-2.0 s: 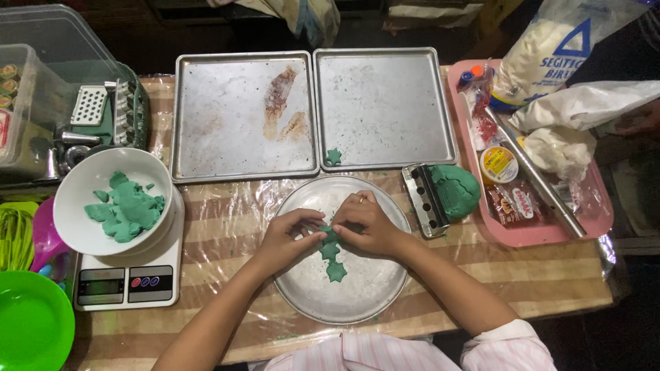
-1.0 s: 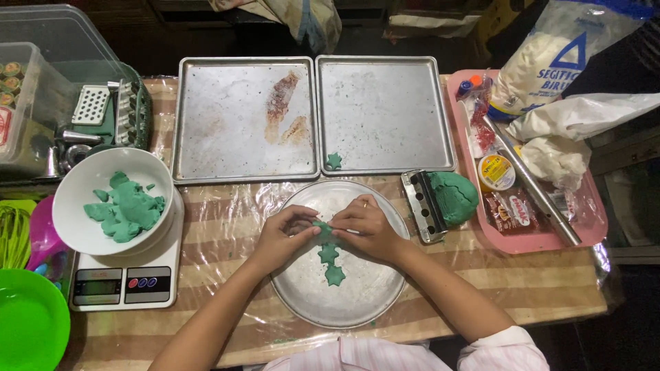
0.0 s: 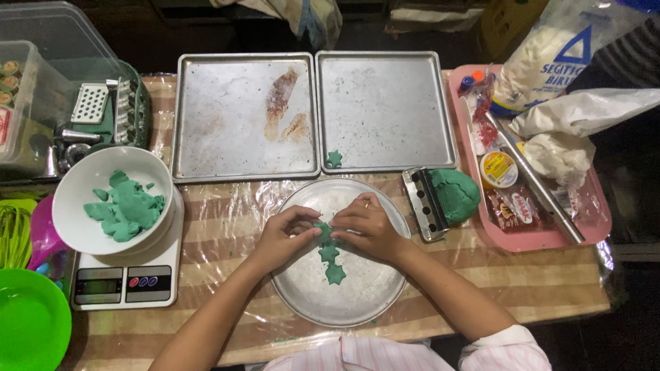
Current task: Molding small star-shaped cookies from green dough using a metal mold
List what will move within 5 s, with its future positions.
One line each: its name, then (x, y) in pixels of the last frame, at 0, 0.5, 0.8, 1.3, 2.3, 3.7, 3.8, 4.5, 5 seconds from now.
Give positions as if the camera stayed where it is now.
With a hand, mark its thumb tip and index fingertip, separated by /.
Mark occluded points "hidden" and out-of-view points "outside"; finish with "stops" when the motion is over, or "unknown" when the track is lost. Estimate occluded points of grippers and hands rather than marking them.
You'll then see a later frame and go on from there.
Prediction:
left hand: (319, 232)/(318, 213) (323, 237)/(321, 219) (323, 238)/(323, 224) (326, 241)/(326, 225) (321, 231)/(317, 215) (320, 235)/(319, 209) (320, 235)/(319, 209) (319, 234)/(314, 213) (319, 233)/(314, 214)

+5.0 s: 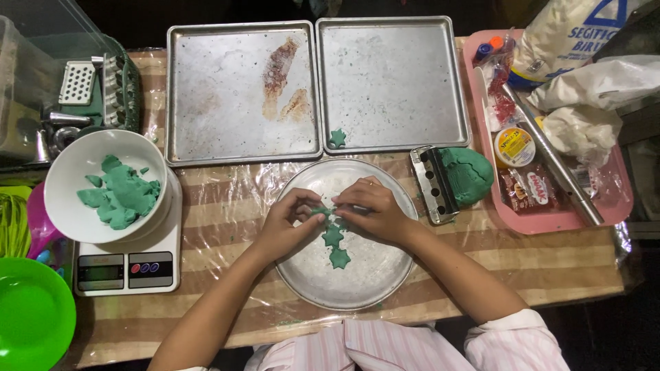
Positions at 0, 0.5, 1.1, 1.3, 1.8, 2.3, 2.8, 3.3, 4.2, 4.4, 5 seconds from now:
green star-shaped dough cookie: (323, 211) (326, 216) (326, 217) (326, 216) (330, 219) (330, 227) (326, 206) (329, 210) (330, 221) (330, 210) (330, 208)
left hand: (322, 218)/(317, 197) (322, 222)/(319, 198) (321, 222)/(319, 198) (320, 222)/(320, 197) (320, 219)/(324, 210) (322, 226)/(324, 221) (315, 208)/(315, 189) (321, 217)/(322, 193) (320, 219)/(323, 211) (298, 195)/(311, 188) (324, 220)/(320, 206)
right hand: (335, 212)/(333, 204) (333, 216)/(331, 214) (333, 217)/(331, 212) (333, 215)/(331, 214) (336, 215)/(335, 210) (336, 221)/(333, 219) (336, 210)/(333, 203) (334, 210)/(335, 207) (335, 217)/(334, 214) (338, 208)/(335, 206) (338, 207)/(335, 204)

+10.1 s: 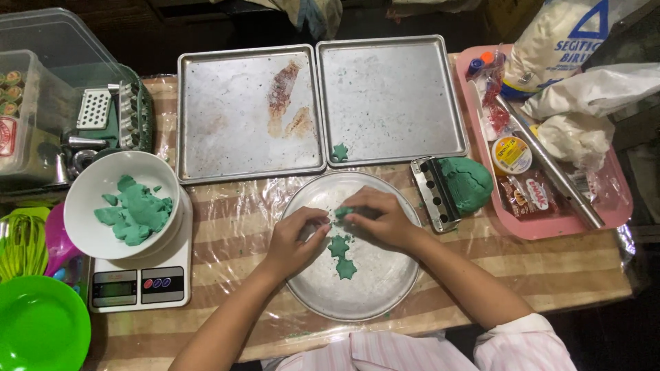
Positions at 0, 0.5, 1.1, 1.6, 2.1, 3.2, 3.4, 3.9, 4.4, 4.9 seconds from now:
green star-shaped dough cookie: (342, 213) (362, 148) (354, 150) stops
green star-shaped dough cookie: (338, 246) (338, 246) (338, 246) (338, 246) (338, 246) (332, 216) (326, 210) (331, 217) stops
right hand: (344, 218)/(339, 207) (366, 150)/(366, 135) (354, 159)/(354, 135) (353, 153)/(359, 130) (341, 232)/(338, 229) (337, 223)/(331, 208) (339, 212)/(334, 200) (339, 216)/(336, 212) stops

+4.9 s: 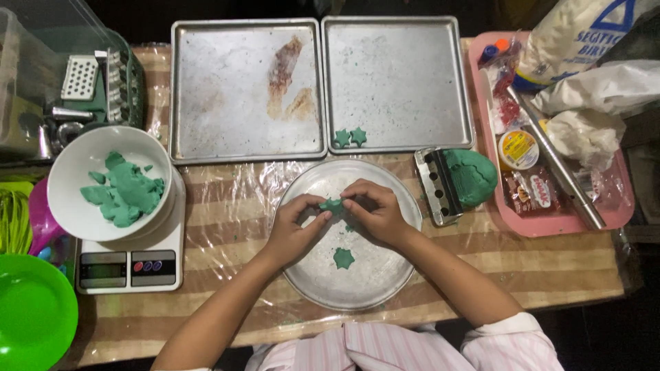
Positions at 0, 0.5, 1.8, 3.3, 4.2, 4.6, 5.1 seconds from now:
left hand: (330, 213)/(327, 205) (332, 215)/(328, 206) (323, 208)/(320, 194) (324, 207)/(327, 197) (325, 212)/(330, 201) stops
right hand: (343, 201)/(340, 196) (339, 206)/(337, 204) (337, 210)/(336, 204) (337, 209)/(335, 201) (336, 212)/(334, 206) stops

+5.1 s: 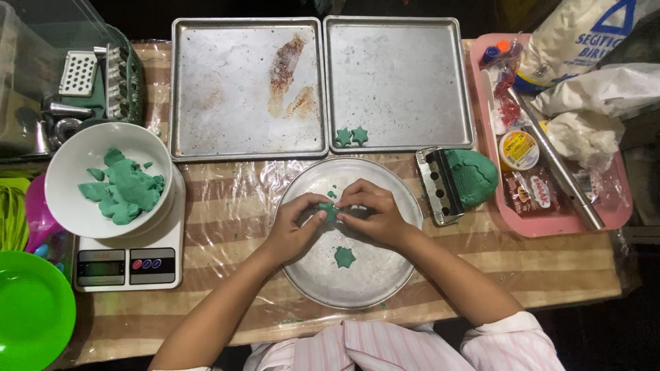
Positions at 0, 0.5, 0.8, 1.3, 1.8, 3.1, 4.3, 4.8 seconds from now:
right hand: (336, 214)/(336, 206) (337, 208)/(337, 204) (336, 215)/(337, 206) (336, 213)/(338, 206) (341, 211)/(340, 207) (346, 203)/(343, 204) stops

